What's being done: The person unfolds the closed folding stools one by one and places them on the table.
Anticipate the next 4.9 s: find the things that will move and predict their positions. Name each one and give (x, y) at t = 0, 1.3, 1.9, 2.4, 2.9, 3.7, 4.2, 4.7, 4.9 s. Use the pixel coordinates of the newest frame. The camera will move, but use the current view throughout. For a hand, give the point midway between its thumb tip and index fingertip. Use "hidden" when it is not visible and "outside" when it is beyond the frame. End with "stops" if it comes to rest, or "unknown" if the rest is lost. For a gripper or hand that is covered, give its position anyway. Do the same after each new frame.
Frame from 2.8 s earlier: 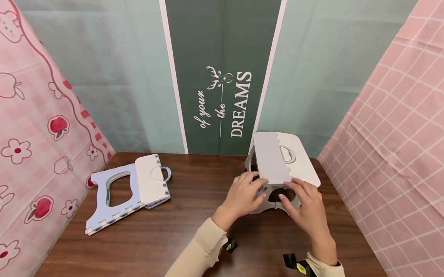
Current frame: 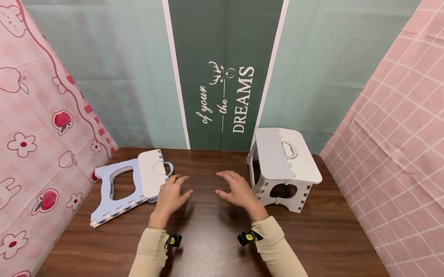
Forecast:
left hand: (193, 186) (151, 192) (137, 196) (128, 200) (118, 203) (110, 209) (108, 212) stops
right hand: (220, 184) (198, 190) (186, 191) (178, 192) (171, 190) (168, 190) (170, 192) (164, 192) (165, 191)

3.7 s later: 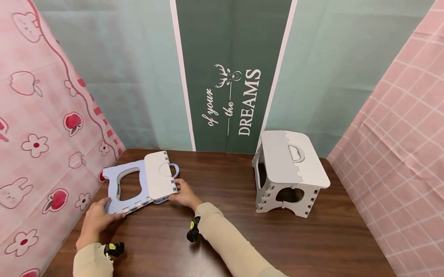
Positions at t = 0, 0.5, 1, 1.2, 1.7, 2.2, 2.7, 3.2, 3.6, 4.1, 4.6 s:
blue and white folding stool: (146, 182) (146, 183) (144, 182) (144, 181) (145, 182) (149, 181) (152, 181) (154, 179) (155, 179) (157, 178) (160, 177)
left hand: (117, 210) (115, 212) (113, 213) (113, 213) (114, 214) (120, 214) (122, 215) (126, 215) (127, 215) (132, 215) (137, 214)
right hand: (173, 191) (175, 194) (170, 194) (170, 193) (172, 192) (175, 193) (176, 194) (178, 190) (178, 191) (180, 189) (182, 188)

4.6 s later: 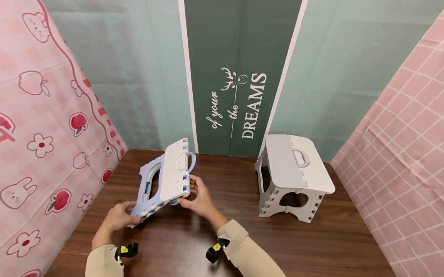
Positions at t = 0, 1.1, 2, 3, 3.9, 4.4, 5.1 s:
blue and white folding stool: (164, 178) (172, 175) (176, 174) (183, 172) (188, 170) (189, 170) (192, 168)
left hand: (139, 215) (151, 213) (159, 212) (170, 211) (177, 212) (180, 210) (187, 208)
right hand: (186, 190) (193, 187) (194, 184) (197, 181) (199, 177) (196, 174) (197, 170)

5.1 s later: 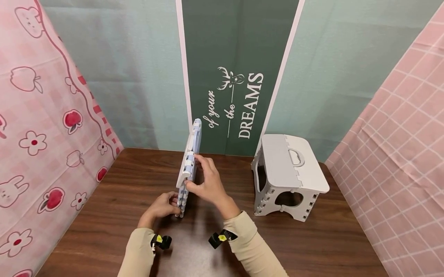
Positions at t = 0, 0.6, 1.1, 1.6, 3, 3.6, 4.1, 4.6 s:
right hand: (194, 170) (191, 167) (187, 167) (187, 167) (186, 167) (190, 177) (193, 182) (192, 187)

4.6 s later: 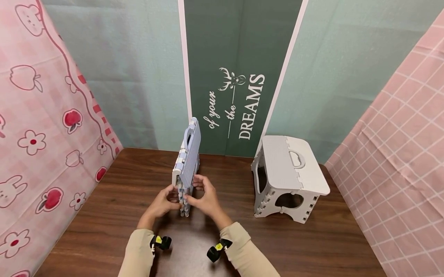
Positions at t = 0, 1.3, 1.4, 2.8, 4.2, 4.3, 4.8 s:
right hand: (192, 188) (188, 191) (188, 191) (196, 195) (205, 197) stops

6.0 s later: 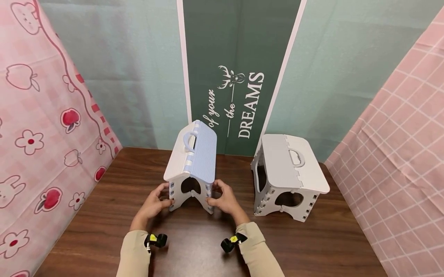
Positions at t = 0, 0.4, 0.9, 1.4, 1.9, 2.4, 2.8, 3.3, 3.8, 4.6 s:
left hand: (176, 196) (176, 195) (177, 194) (178, 194) (175, 193) (170, 186) (170, 181) (179, 175) (185, 173) (190, 170)
right hand: (211, 196) (213, 196) (213, 194) (213, 193) (215, 191) (219, 184) (219, 178) (214, 173) (205, 172) (200, 170)

